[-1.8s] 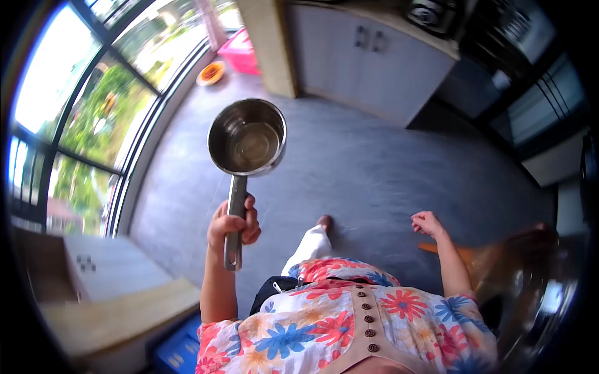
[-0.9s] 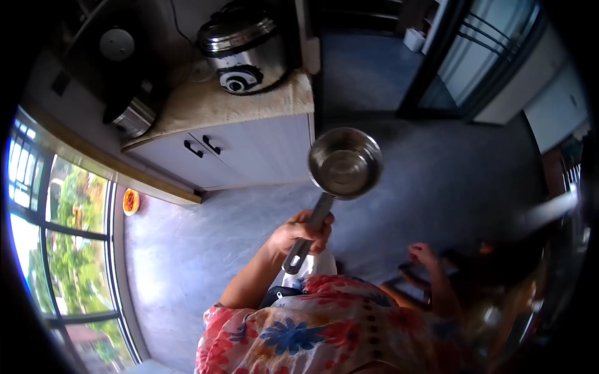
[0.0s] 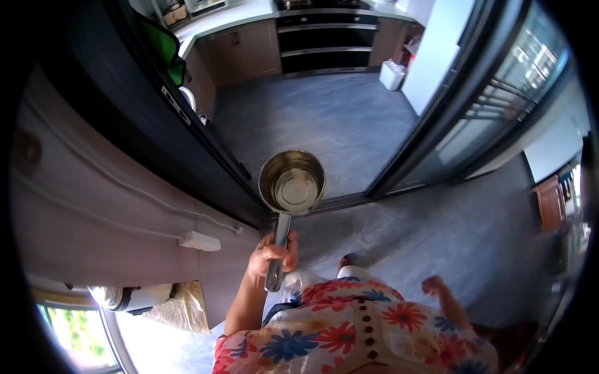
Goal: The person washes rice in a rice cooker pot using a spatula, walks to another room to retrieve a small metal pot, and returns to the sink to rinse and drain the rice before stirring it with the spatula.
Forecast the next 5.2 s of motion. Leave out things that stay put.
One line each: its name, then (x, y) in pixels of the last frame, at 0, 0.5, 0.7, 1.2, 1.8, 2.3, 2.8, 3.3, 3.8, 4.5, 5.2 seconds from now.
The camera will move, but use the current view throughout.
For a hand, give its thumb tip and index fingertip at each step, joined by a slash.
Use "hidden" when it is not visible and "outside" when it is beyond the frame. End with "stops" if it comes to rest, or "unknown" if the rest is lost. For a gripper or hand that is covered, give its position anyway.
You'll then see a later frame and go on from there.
small steel saucepan with long handle: (291, 185) (246, 75) (228, 60) (189, 54) (148, 82) (145, 95) (143, 80) stops
white rice spatula: hidden hidden hidden hidden (159, 33) (159, 33) (157, 45) stops
left hand: (283, 252)/(292, 238) (253, 102)/(256, 99) (237, 78)/(239, 76) (203, 55)/(203, 56) (162, 76)/(161, 78) (160, 81)/(159, 87) (152, 61)/(150, 64) (153, 41)/(155, 43) stops
right hand: (423, 294)/(425, 295) (369, 137)/(370, 141) (377, 134)/(378, 137) (319, 50)/(320, 51) (215, 30)/(216, 32) (164, 25)/(163, 27) (160, 37)/(160, 39) stops

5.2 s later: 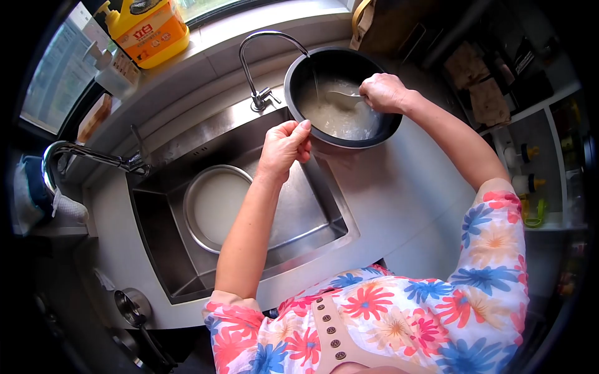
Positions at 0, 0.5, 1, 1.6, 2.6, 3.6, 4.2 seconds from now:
white rice spatula: (344, 98) (330, 111) (343, 128) (351, 99) (348, 78) (344, 94) (352, 124)
right hand: (373, 97)/(368, 98) (357, 112)/(351, 112) (369, 121)/(364, 122) (382, 94)/(376, 96) (375, 83)/(369, 81) (373, 89)/(366, 90) (372, 121)/(376, 123)

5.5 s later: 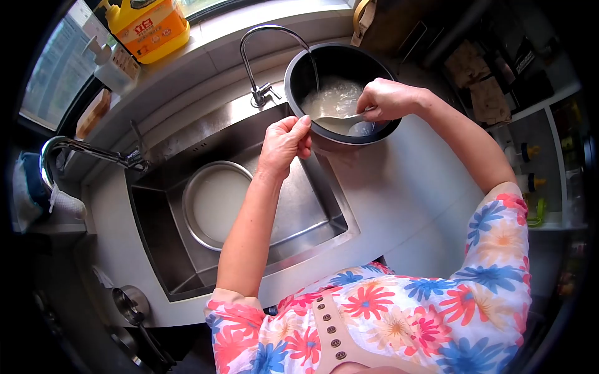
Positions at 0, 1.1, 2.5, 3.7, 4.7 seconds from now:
right hand: (370, 118)/(363, 119) (372, 116)/(375, 121) (370, 118)/(365, 118) stops

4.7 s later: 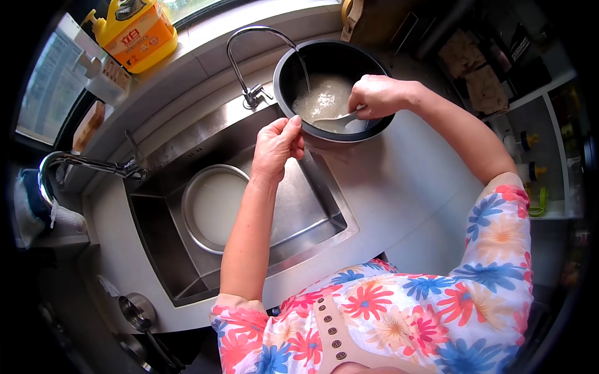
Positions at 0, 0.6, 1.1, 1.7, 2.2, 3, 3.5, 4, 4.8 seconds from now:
white rice spatula: (335, 122) (336, 78) (352, 115) (340, 82) (325, 110) (336, 78) (347, 117) (345, 87) (333, 88)
right hand: (362, 114)/(357, 114) (365, 73)/(360, 74) (371, 110)/(376, 113) (367, 82)/(364, 83) (354, 107)/(349, 108) (367, 75)/(362, 76) (367, 111)/(374, 115) (372, 91)/(368, 90) (357, 91)/(353, 90)

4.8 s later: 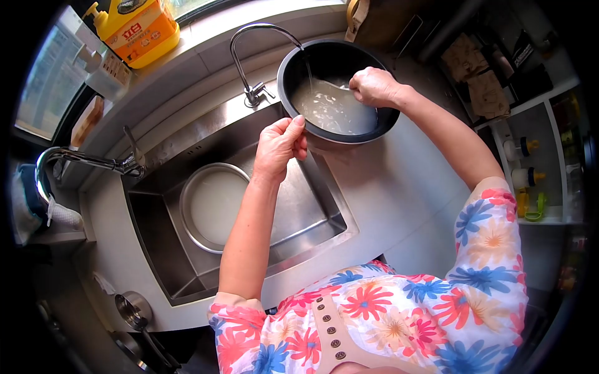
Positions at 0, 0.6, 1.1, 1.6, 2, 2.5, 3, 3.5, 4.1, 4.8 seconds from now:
white rice spatula: (337, 89) (334, 120) (334, 71) (342, 118) (341, 84) (330, 119) (338, 77) (346, 119) (344, 96) (353, 106)
right hand: (361, 93)/(356, 92) (363, 113)/(359, 114) (366, 74)/(362, 73) (364, 114)/(371, 118) (362, 88)/(359, 87) (363, 115)/(359, 119) (370, 79)/(365, 80) (370, 113)/(366, 115) (377, 91)/(373, 92) (389, 99)/(384, 102)

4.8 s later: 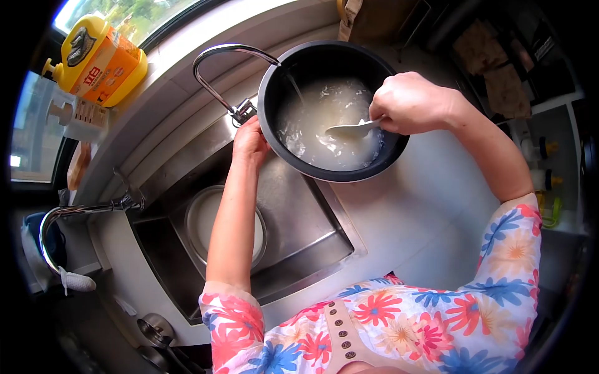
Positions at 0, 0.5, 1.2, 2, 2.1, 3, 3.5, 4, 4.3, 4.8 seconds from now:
rice cooker inner pot: (333, 111) (336, 111) (331, 115) (305, 146) (302, 154) (238, 268) (226, 273) stops
white rice spatula: (351, 129) (347, 114) (361, 51) (360, 54) (361, 55) (174, 213) (146, 223) (144, 224) (143, 228) (140, 231)
small chrome lever of the gooseneck tap: (253, 109) (240, 94) stops
left hand: (265, 114)/(270, 110) (244, 90)/(253, 90) (291, 146)/(272, 145) (260, 180)/(251, 157) (255, 188)/(247, 162) (228, 278)/(232, 265) (229, 284)/(232, 270) stops
right hand: (395, 118)/(390, 120) (392, 107)/(389, 108) (397, 88)/(402, 89) (379, 124)/(375, 109) (376, 134)/(371, 116) (237, 265)/(237, 245) (204, 269)/(207, 253) (198, 271)/(203, 252) (197, 274)/(202, 255) (192, 276)/(199, 259)

